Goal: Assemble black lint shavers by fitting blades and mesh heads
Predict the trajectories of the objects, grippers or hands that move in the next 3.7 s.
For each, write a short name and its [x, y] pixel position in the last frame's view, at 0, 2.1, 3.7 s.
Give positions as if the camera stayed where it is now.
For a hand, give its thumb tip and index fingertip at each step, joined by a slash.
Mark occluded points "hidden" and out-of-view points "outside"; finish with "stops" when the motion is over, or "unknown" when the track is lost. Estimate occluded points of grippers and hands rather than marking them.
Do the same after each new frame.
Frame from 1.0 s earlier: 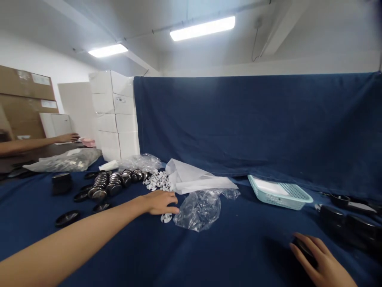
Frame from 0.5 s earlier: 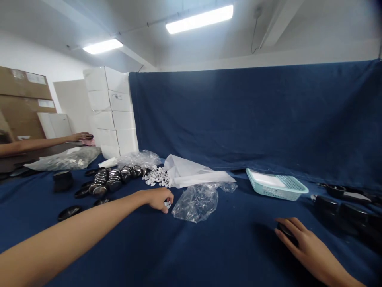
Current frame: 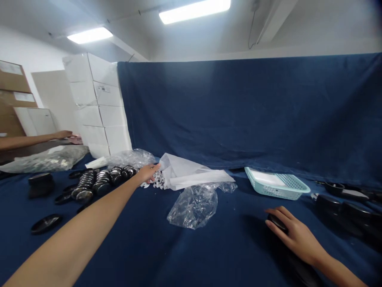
black lint shaver: [289, 246] [285, 227] [278, 221]
left hand: [160, 173]/[158, 171] [266, 215]/[260, 202] [279, 201]/[287, 214]
right hand: [268, 223]/[264, 214] [282, 201]/[274, 199] [280, 203]/[276, 199]

